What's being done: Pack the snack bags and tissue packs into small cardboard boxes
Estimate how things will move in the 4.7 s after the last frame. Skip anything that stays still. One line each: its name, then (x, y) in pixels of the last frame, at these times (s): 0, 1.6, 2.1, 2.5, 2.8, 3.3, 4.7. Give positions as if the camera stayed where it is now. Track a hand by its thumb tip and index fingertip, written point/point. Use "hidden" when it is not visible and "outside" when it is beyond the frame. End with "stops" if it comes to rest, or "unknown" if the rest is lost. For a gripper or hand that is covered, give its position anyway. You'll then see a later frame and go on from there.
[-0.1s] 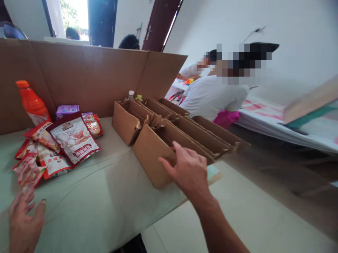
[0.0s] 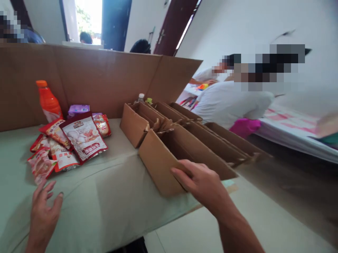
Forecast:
maroon and white snack bag: (84, 137) (82, 142) (124, 144) (146, 174) (147, 212) (150, 225) (155, 219)
small taped cardboard box: (177, 160) (79, 198) (73, 196) (65, 190) stops
left hand: (60, 191)/(55, 182) (59, 225)/(52, 208) (55, 226)/(52, 221) unknown
right hand: (172, 166)/(174, 166) (97, 146)/(101, 145) (139, 152)/(139, 150) (163, 179)/(159, 175) (164, 210)/(154, 204) (195, 227)/(166, 224) (175, 249)/(165, 225)

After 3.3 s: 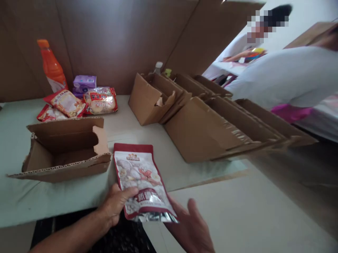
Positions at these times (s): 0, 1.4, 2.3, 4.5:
maroon and white snack bag: (140, 183) (146, 179) (183, 212) outside
left hand: (142, 185)/(139, 180) (146, 177)/(145, 170) (132, 203)/(143, 201) (19, 143)/(26, 131)
right hand: (185, 192)/(157, 189) (162, 207)/(157, 190) (200, 232)/(188, 212) (17, 120)/(30, 110)

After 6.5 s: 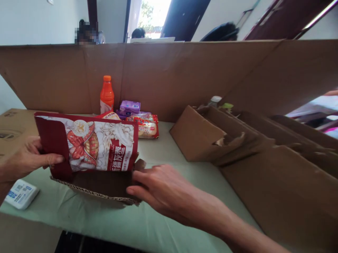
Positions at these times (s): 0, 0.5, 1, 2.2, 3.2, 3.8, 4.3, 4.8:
maroon and white snack bag: (90, 145) (126, 154) (110, 166) (103, 193) (89, 189) (88, 192) (95, 191) (102, 191)
small taped cardboard box: (100, 186) (106, 194) (102, 205) (99, 193) (113, 185) (114, 188) (113, 188) (114, 185)
left hand: (65, 159)/(62, 157) (93, 166)/(96, 160) (84, 180)/(86, 176) (65, 198)/(70, 180) (88, 206)/(75, 175) (88, 206)/(75, 176) (87, 203)/(77, 177) (87, 204)/(76, 179)
right hand: (128, 187)/(141, 196) (146, 185)/(151, 185) (140, 178)/(138, 143) (129, 185)/(127, 192) (98, 185)/(98, 188) (91, 179)/(86, 185) unknown

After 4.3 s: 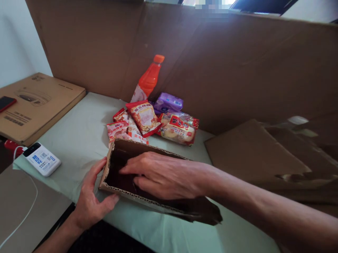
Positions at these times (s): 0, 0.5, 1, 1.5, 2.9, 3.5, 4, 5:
maroon and white snack bag: (126, 183) (130, 184) (130, 176) (134, 165) (134, 165) hidden hidden hidden
small taped cardboard box: (156, 188) (155, 185) (155, 182) (151, 178) (151, 178) (148, 180) (148, 180) (118, 174)
left hand: (116, 192)/(107, 161) (114, 192)/(107, 164) (114, 186)/(119, 174) (111, 177)/(106, 154) (117, 173)/(123, 160) (112, 172)/(119, 166) (123, 198)/(119, 167) (90, 204)/(90, 170)

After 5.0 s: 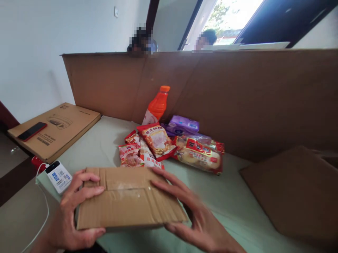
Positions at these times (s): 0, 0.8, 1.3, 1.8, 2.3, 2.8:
small taped cardboard box: (129, 199) (85, 111) (94, 104) stops
small cardboard box with torn flaps: (293, 193) (293, 193) (293, 193) (293, 193) (328, 188) outside
small pink snack bag: (130, 155) (130, 155) (130, 155) (137, 151) (142, 147) (143, 155)
left hand: (101, 227)/(102, 191) (81, 112)/(75, 108) (87, 107)/(75, 99) unknown

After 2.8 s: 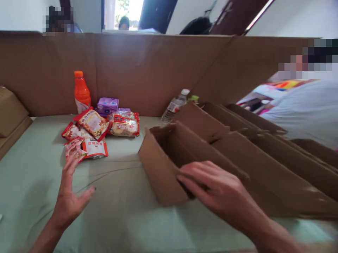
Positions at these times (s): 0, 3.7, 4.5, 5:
small cardboard box with torn flaps: (180, 162) (109, 186) (121, 189) (118, 186)
white and orange snack bag: (94, 146) hidden (114, 184) (103, 178)
left hand: (92, 183)/(80, 158) (62, 220)/(51, 172) (66, 210)/(70, 218) (71, 208)/(76, 213)

